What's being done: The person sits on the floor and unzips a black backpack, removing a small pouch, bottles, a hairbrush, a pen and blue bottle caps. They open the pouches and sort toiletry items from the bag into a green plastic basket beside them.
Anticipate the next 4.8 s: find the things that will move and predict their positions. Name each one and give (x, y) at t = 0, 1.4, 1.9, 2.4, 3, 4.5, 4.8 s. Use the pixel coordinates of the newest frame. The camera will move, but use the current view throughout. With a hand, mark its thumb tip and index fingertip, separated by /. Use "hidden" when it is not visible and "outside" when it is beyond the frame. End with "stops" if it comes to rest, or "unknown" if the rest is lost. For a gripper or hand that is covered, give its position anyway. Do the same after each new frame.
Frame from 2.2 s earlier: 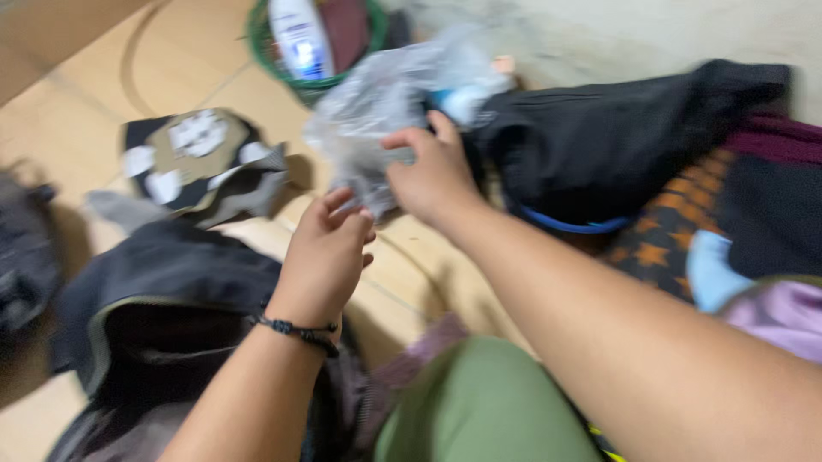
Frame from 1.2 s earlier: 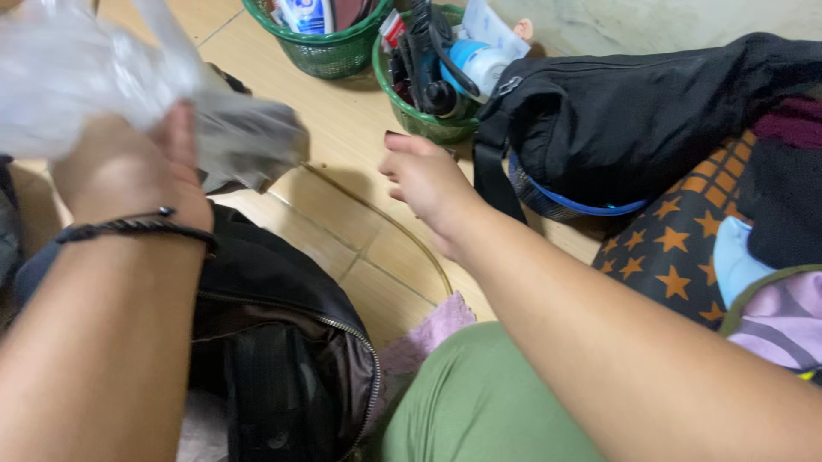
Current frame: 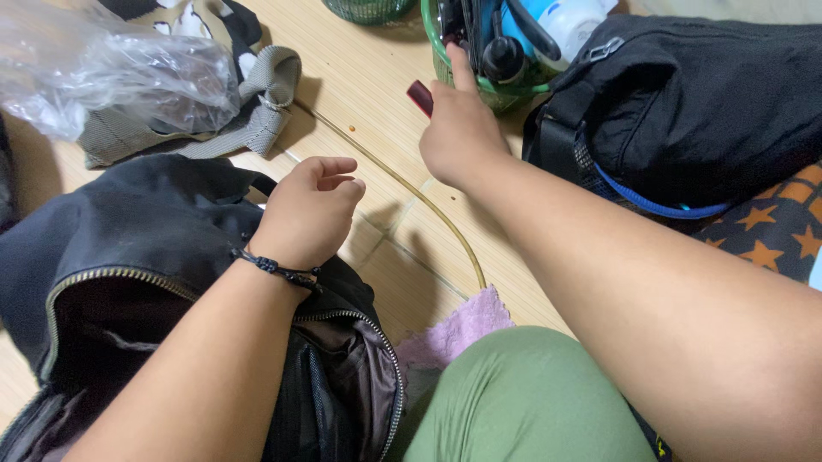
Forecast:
dark red lip gloss tube: (421, 98) (368, 374) (270, 330) (207, 461) (345, 214) (107, 306) (264, 148)
black backpack with brown lining: (180, 321) (180, 321) (213, 332) (174, 362) (228, 336) (229, 352) (267, 344)
shallow green plastic basket: (495, 58) (449, 409) stops
left hand: (358, 183)/(350, 169) (221, 413)/(217, 348) (233, 461)/(232, 405) (193, 346)/(205, 365) (136, 389)/(135, 371) (113, 388)/(23, 269) (127, 454)/(150, 323)
right hand: (444, 127)/(435, 94) (326, 441)/(356, 364) (240, 436)/(259, 305) outside (304, 295)/(341, 271) (108, 296)/(122, 233) (267, 100)/(266, 109)

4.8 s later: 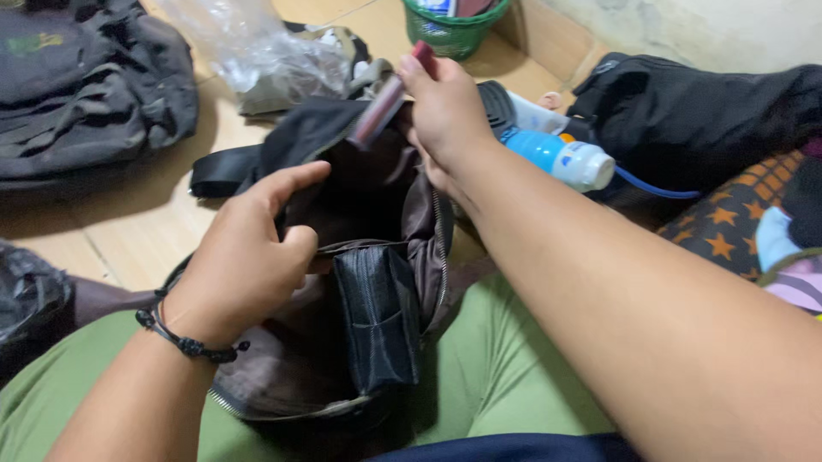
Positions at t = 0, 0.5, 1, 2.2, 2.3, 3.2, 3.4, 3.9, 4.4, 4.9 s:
dark red lip gloss tube: (388, 99) (418, 138) (440, 99) (372, 170) (372, 179) hidden hidden (398, 211) stops
black backpack with brown lining: (327, 269) (328, 262) (328, 258) (322, 254) (322, 255) (311, 261) (311, 259) (319, 257) (314, 260) (308, 259)
left hand: (299, 237)/(318, 173) (294, 199)/(271, 151) (294, 136)/(298, 143) (331, 245)/(319, 153) (325, 246)/(315, 141) (310, 213)/(291, 126) (316, 209)/(297, 122) (326, 202)/(300, 120) (331, 189)/(301, 119) (322, 185)/(298, 118)
right hand: (406, 65)/(398, 74) (439, 113)/(433, 134) (426, 102)/(420, 102) (362, 224)/(376, 155) (360, 239)/(375, 156) (392, 216)/(379, 209) (387, 231)/(371, 226) (483, 167)/(484, 145) (559, 156)/(562, 123) (524, 214)/(525, 174)

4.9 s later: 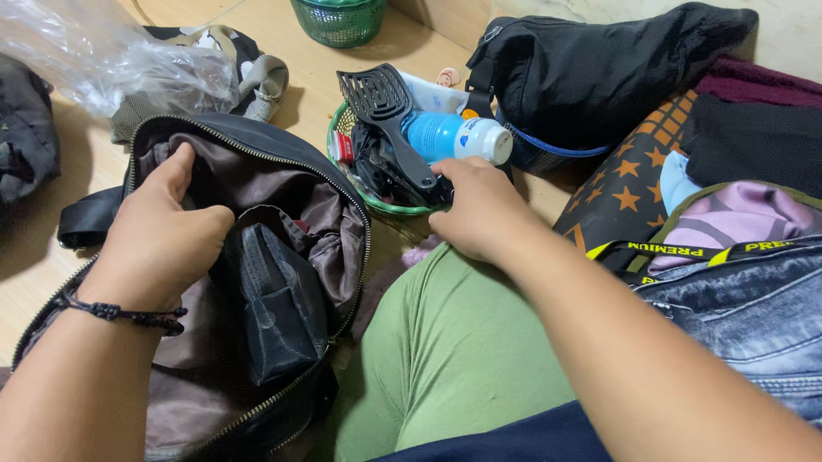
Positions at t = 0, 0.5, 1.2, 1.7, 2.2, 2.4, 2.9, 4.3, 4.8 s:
black backpack with brown lining: (218, 295) (214, 297) (205, 310) (209, 306) (222, 298) (224, 306) (222, 303) (175, 423) (203, 329)
dark spray bottle: (434, 193) (466, 151) (203, 164) (281, 231) (287, 229) (287, 229) (287, 229) hidden hidden
black vented hairbrush: (385, 113) (385, 113) (385, 113) (385, 113) (385, 113) (378, 114) (357, 99) (169, 318) (60, 452)
left hand: (218, 215)/(182, 146) (216, 218)/(180, 149) (165, 239)/(126, 152) (187, 244)/(150, 153) (190, 238)/(151, 152) (193, 239)/(154, 154) (194, 235)/(153, 163) (32, 307)/(50, 266) (159, 341)/(41, 316)
right hand: (440, 210)/(436, 169) (478, 117)/(488, 102) (248, 127)/(255, 104) (290, 234)/(282, 213) (364, 184)/(394, 128) (385, 178)/(400, 142) (485, 70)/(446, 111) (297, 355)/(304, 298) (222, 435)/(168, 366)

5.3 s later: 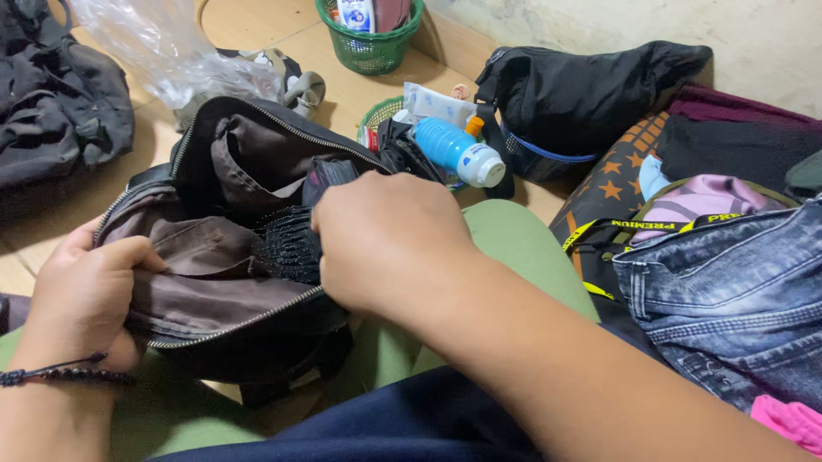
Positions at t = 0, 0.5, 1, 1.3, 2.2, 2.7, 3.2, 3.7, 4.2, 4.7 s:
black backpack with brown lining: (238, 244) (246, 244) (258, 243) (252, 240) (286, 202) stops
black vented hairbrush: (293, 244) (303, 250) (311, 255) (316, 257) (342, 236) stops
black leather wallet: (414, 157) (414, 157) (414, 157) (414, 157) (414, 157) (427, 136) (427, 120) (431, 128) (371, 149) (355, 142)
left hand: (158, 256)/(155, 218) (171, 260)/(165, 211) (178, 256)/(180, 197) (156, 249)/(160, 207) (257, 190)/(243, 154) (278, 166)/(268, 148) (411, 144)/(349, 76) (398, 136)/(386, 98) (318, 129)/(330, 140) (282, 128)/(296, 142)
right hand: (348, 258)/(330, 240) (290, 275)/(292, 278) (325, 273)/(323, 269) (341, 257)/(335, 242) (409, 171)/(428, 136) (431, 151)/(441, 144) (456, 112)/(433, 127) (476, 101)/(431, 120) (446, 146)/(434, 145) (470, 141)/(445, 150)

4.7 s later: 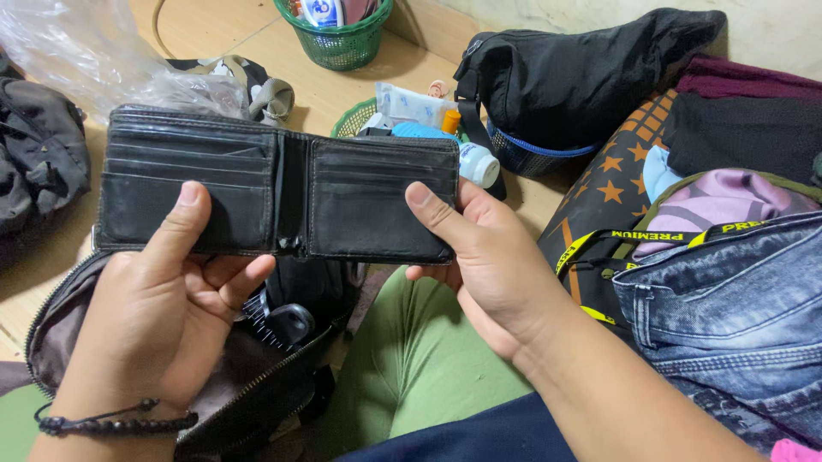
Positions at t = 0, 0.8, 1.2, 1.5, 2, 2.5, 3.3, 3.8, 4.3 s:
black backpack with brown lining: (205, 302) (205, 302) (215, 301) (218, 292) (207, 284) (236, 277) (187, 311) stops
black leather wallet: (285, 193) (348, 144) (202, 130) (235, 183) hidden hidden hidden hidden hidden
blue bottle with white cap: (452, 154) (452, 154) (452, 154) (452, 154) (452, 154) (435, 150) (289, 132) (223, 213) (213, 217)
left hand: (194, 187)/(221, 194) (276, 195)/(282, 170) (217, 232)/(199, 204) (173, 230)/(184, 188) (175, 216)/(190, 163) (180, 226)/(185, 183) (137, 197)/(130, 162) (244, 284)/(186, 189) (165, 255)/(182, 207)
right hand: (418, 184)/(396, 189) (397, 133)/(359, 149) (249, 132)/(242, 100) (263, 184)/(255, 155) (251, 219)/(244, 220) (426, 175)/(428, 124) (359, 145)/(357, 124) (316, 113)/(306, 132) (275, 134)/(280, 134)

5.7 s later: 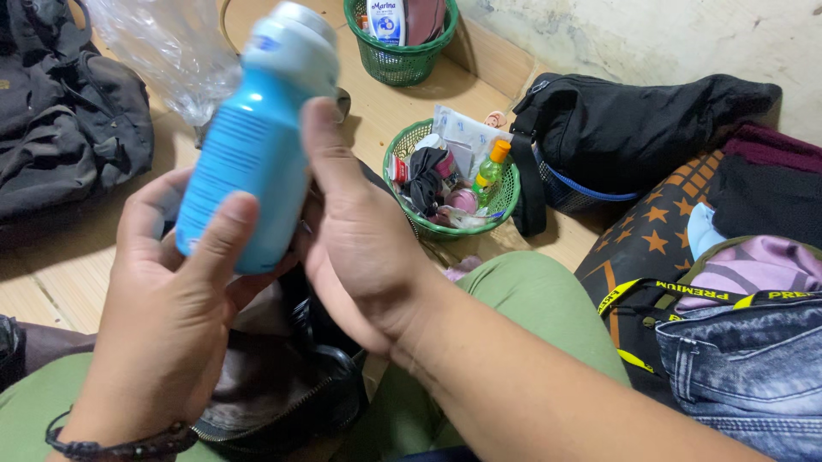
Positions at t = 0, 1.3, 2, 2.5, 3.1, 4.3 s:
black backpack with brown lining: (276, 327) (263, 282) (278, 289) (272, 252) stops
blue bottle with white cap: (257, 144) (294, 216) (245, 233) (208, 240) stops
small pink and silver cosmetic jar: (461, 203) (461, 203) (461, 203) hidden hidden (504, 151)
left hand: (227, 201)/(215, 171) (155, 282)/(150, 244) (175, 252)/(147, 236) (367, 183)/(350, 156) (431, 189)/(426, 174) (467, 181)/(457, 136)
right hand: (331, 113)/(264, 129) (303, 247)/(282, 169) (254, 237)/(254, 201) (443, 178)/(443, 156) (449, 169)/(437, 126) (509, 165)/(500, 139)

